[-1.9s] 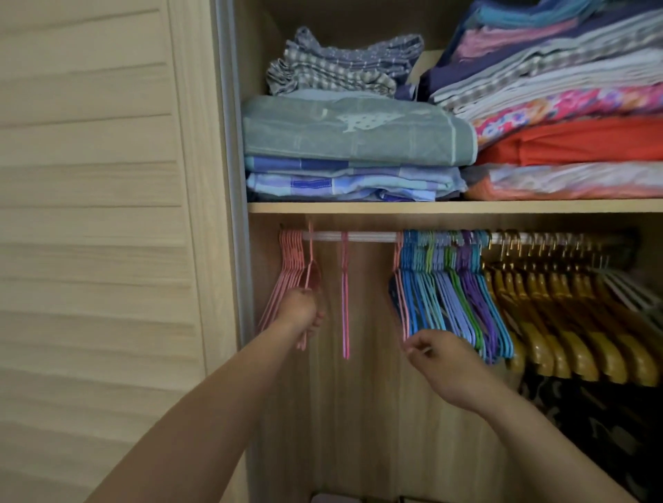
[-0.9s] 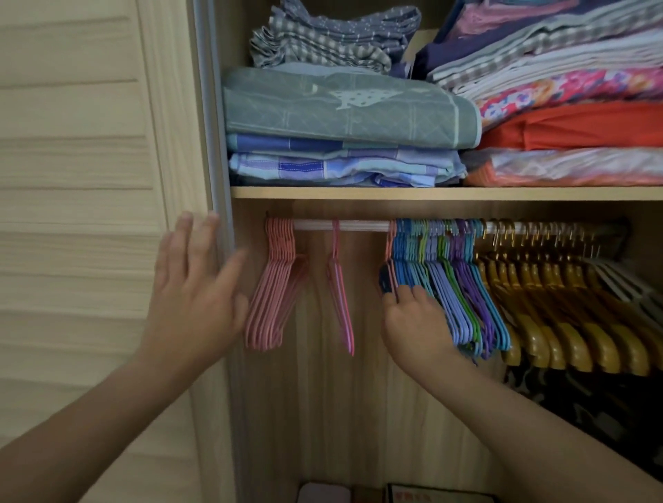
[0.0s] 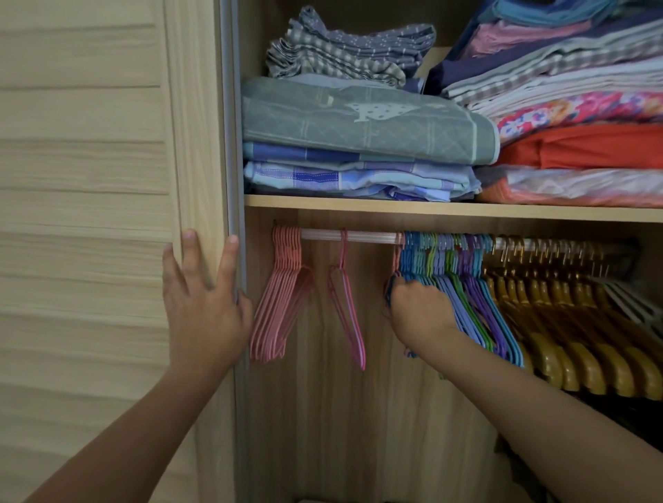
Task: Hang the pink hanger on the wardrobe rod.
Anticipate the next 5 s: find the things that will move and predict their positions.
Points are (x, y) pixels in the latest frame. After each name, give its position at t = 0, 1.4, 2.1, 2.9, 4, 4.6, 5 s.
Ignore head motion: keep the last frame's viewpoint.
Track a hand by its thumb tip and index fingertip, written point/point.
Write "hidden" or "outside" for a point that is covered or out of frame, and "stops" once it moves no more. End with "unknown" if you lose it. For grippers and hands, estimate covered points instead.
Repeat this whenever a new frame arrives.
light pink hanger: (396, 272) outside outside (307, 303) (305, 281) (305, 292) (305, 292)
light pink hanger: (400, 289) (400, 289) (400, 289) (400, 289) (400, 289) (400, 289) (398, 267)
left hand: (237, 293)/(226, 236) outside outside (293, 333)/(306, 352) (303, 313)/(300, 319) (243, 295)/(199, 238) (237, 302)/(196, 247)
right hand: (403, 308)/(405, 296) outside outside (421, 336)/(415, 351) (434, 339)/(429, 352) (423, 361)/(421, 339) (415, 315)/(412, 301)

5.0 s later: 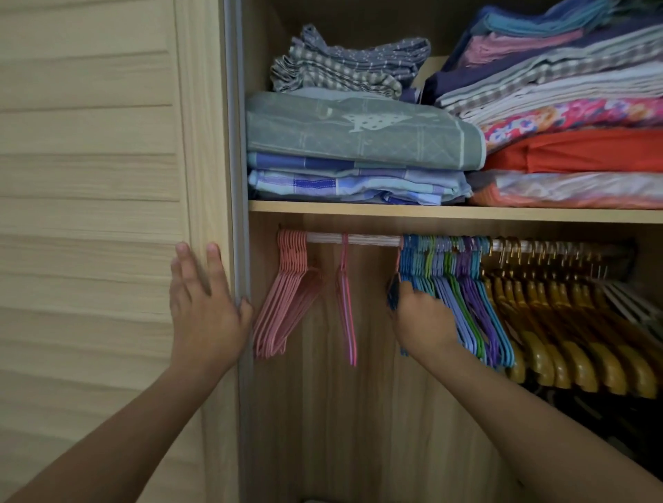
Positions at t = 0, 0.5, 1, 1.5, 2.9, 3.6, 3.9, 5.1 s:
light pink hanger: (399, 270) (383, 270) outside outside (274, 382) (298, 307) (306, 283) hidden
bright pink hanger bunch: (347, 301) (347, 301) (347, 301) (347, 301) (347, 301) (347, 301) (347, 301) (308, 297)
left hand: (241, 299)/(204, 248) (246, 301)/(208, 249) (248, 484)/(254, 453) outside (272, 359)/(283, 369) unknown
right hand: (410, 313)/(407, 300) (394, 280)/(389, 281) (417, 493)/(398, 498) outside (397, 299)/(392, 300) (420, 316)/(418, 327) (399, 318)/(398, 326) (290, 331)/(292, 314)

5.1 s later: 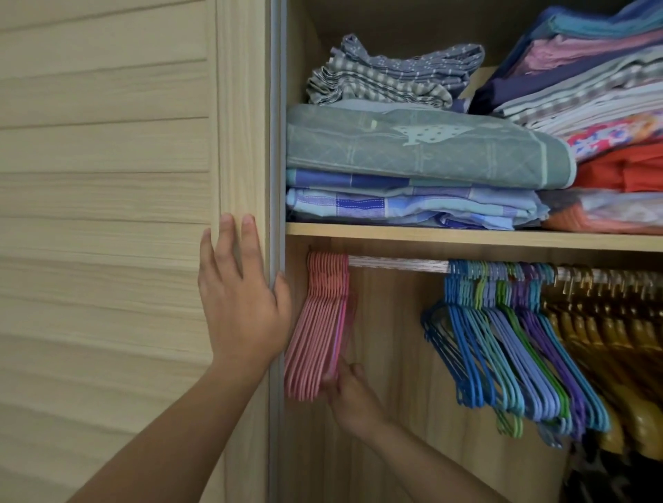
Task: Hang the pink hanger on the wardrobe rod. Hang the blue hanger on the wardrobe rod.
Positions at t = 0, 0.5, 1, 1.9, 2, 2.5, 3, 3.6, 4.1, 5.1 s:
blue hanger: (448, 337) (448, 337) (440, 327) outside outside outside outside (428, 417) (392, 311) (344, 333)
left hand: (276, 268)/(239, 217) (274, 278)/(240, 229) (275, 276)/(241, 229) outside outside outside outside (288, 370)/(284, 329) (275, 290)/(246, 235) (269, 292)/(246, 243)
right hand: (324, 371)/(325, 349) (461, 368)/(463, 351) (468, 346)/(465, 340) outside outside outside outside (466, 471)/(438, 478) (395, 343)/(384, 352) (459, 390)/(457, 382)

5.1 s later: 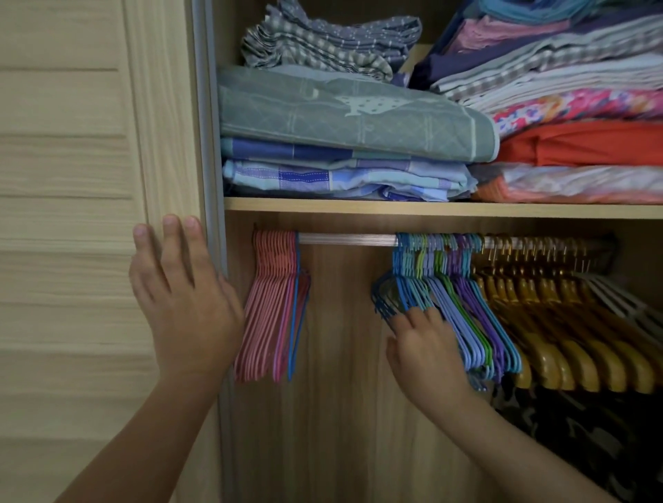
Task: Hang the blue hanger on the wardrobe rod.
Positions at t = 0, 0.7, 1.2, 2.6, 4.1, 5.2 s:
blue hanger: (396, 294) (395, 294) (377, 263) outside (349, 292) (307, 310)
left hand: (211, 273)/(180, 219) (214, 274)/(179, 220) (217, 275)/(180, 220) outside (216, 238)/(181, 182) (208, 280)/(219, 222)
right hand: (404, 352)/(402, 345) (422, 336)/(417, 314) (390, 291)/(383, 280) outside (368, 326)/(352, 329) (362, 360)/(356, 348)

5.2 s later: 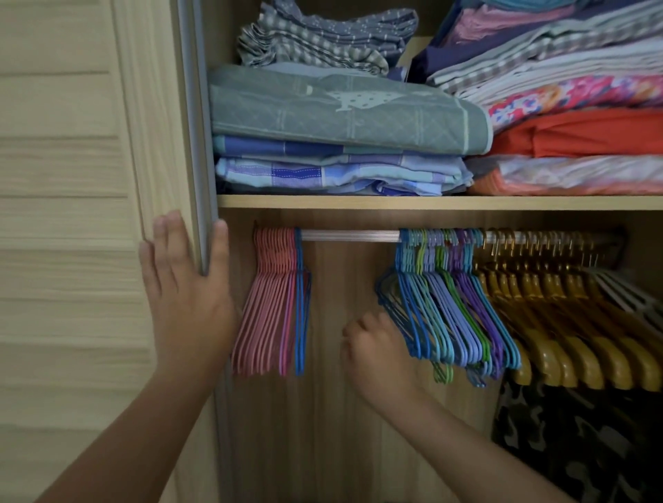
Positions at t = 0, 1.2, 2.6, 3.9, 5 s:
blue hanger: (404, 301) (383, 257) outside (350, 308) (305, 305)
left hand: (202, 276)/(210, 219) (214, 299)/(223, 295) outside (213, 251)/(161, 202) (206, 246)/(161, 210)
right hand: (358, 355)/(352, 344) (395, 288)/(390, 271) outside (374, 357)/(355, 350) (382, 360)/(380, 352)

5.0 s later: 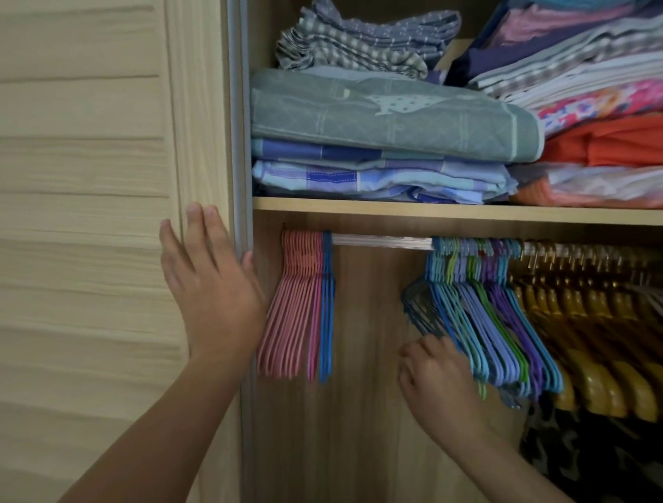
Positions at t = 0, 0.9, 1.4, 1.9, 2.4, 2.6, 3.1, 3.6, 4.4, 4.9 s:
blue hanger: (433, 303) (430, 295) (389, 342) outside outside outside outside (400, 454) (337, 301) (334, 309)
left hand: (240, 248)/(200, 211) (239, 249)/(200, 212) (240, 248)/(201, 211) outside outside outside outside (319, 438)/(326, 414) (242, 253)/(205, 207) (242, 267)/(207, 225)
right hand: (410, 372)/(408, 364) (448, 318)/(439, 301) (410, 329)/(405, 330) outside outside outside outside outside (339, 327)/(330, 348) (365, 393)/(358, 377)

